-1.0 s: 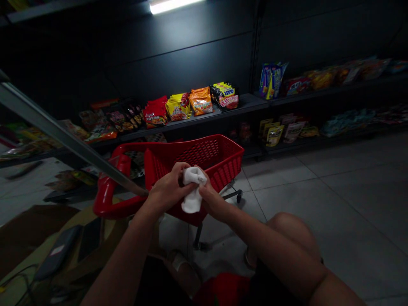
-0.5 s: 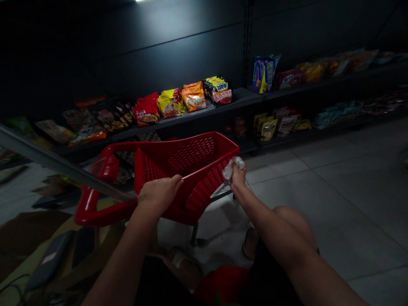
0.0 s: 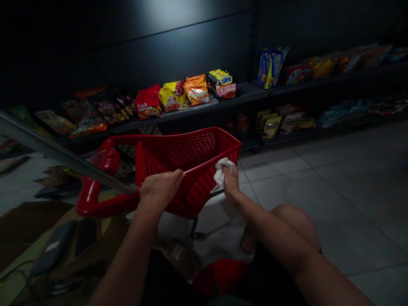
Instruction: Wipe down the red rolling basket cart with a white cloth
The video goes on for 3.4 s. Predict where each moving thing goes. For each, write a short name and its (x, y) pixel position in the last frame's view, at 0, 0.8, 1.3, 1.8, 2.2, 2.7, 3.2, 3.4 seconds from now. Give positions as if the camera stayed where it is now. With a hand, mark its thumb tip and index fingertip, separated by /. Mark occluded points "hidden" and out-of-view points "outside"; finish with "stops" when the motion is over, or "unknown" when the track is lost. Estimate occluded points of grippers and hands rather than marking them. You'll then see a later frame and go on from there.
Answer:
white cloth: (222, 172) (212, 180) (216, 178) (225, 173) (233, 168) (231, 169) (215, 185) (234, 170)

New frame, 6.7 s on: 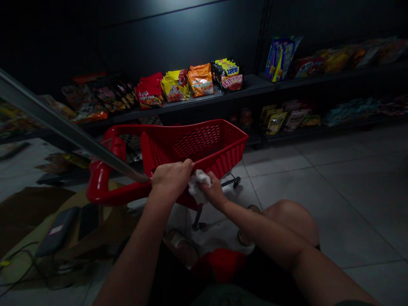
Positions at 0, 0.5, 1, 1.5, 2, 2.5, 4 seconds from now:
white cloth: (199, 184) (191, 192) (226, 157) (220, 160) (210, 169) (243, 146) (240, 147)
left hand: (192, 166)/(187, 167) (189, 166)/(185, 169) (186, 168)/(182, 171) (186, 169)/(181, 172) (184, 169)/(180, 172) (185, 169)/(182, 172) (182, 172)/(177, 176)
right hand: (202, 181)/(204, 178) (190, 194)/(189, 186) (229, 155)/(229, 149) (220, 161)/(222, 157) (214, 165)/(216, 160) (241, 146)/(245, 146) (239, 148)/(240, 141)

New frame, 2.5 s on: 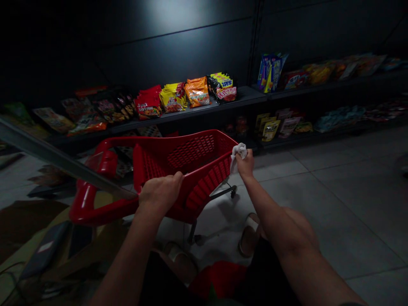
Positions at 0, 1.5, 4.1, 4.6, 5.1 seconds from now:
white cloth: (238, 155) (234, 155) (207, 204) (196, 209) (179, 217)
right hand: (235, 155)/(240, 154) (233, 156)/(234, 150) (210, 196)/(210, 193) unknown

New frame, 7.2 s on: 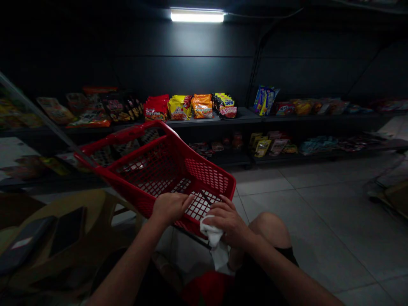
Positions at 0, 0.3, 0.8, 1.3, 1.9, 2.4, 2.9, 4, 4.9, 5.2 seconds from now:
red basket cart: (172, 177) (168, 173) (169, 168) (172, 166) stops
white cloth: (213, 235) (225, 186) (218, 189) (213, 200) (224, 192) (218, 201) (202, 219) (196, 228) (217, 201) (189, 236)
left hand: (189, 193)/(183, 201) (179, 189)/(175, 197) (194, 205)/(188, 212) (192, 201)/(187, 208) (196, 200)/(191, 207) (196, 198)/(189, 206) stops
right hand: (211, 229)/(204, 223) (225, 184)/(220, 179) (218, 190)/(214, 187) (216, 206)/(210, 200) (221, 197)/(224, 190) (217, 204)/(217, 199) (203, 224)/(200, 222) (199, 235)/(195, 228) (220, 201)/(222, 196) (194, 238)/(190, 230)

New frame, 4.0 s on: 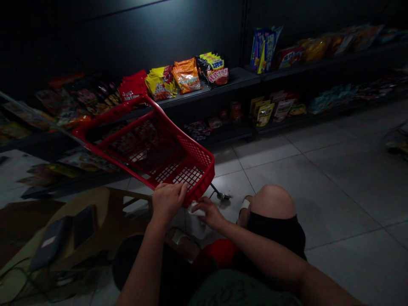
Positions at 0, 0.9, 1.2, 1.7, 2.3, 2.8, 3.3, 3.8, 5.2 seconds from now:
white cloth: (196, 211) (216, 181) (191, 218) (197, 208) (195, 209) (209, 186) (211, 180) (218, 176) (206, 204)
left hand: (187, 184)/(183, 192) (187, 184)/(184, 192) (187, 183)/(183, 191) (187, 182)/(184, 189) (187, 181)/(184, 188) (187, 181)/(184, 189) (186, 183)/(183, 192) (187, 184)/(183, 193) (190, 191)/(186, 201)
right hand: (200, 216)/(195, 211) (218, 181)/(220, 175) (196, 219)/(191, 213) (195, 208)/(196, 203) (195, 209)/(194, 205) (207, 189)/(208, 183) (212, 182)/(213, 176) (220, 178)/(220, 172) (208, 200)/(208, 194)

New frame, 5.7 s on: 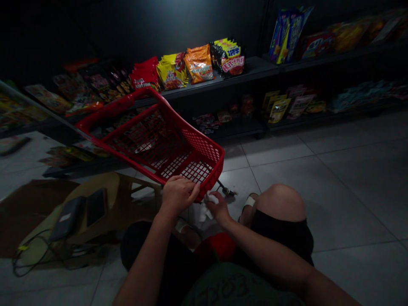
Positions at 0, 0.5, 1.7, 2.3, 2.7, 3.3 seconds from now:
white cloth: (208, 204) hidden (219, 177) (204, 198) (217, 174) (221, 169)
left hand: (198, 185)/(194, 193) (200, 183)/(196, 191) (200, 178)/(196, 185) stops

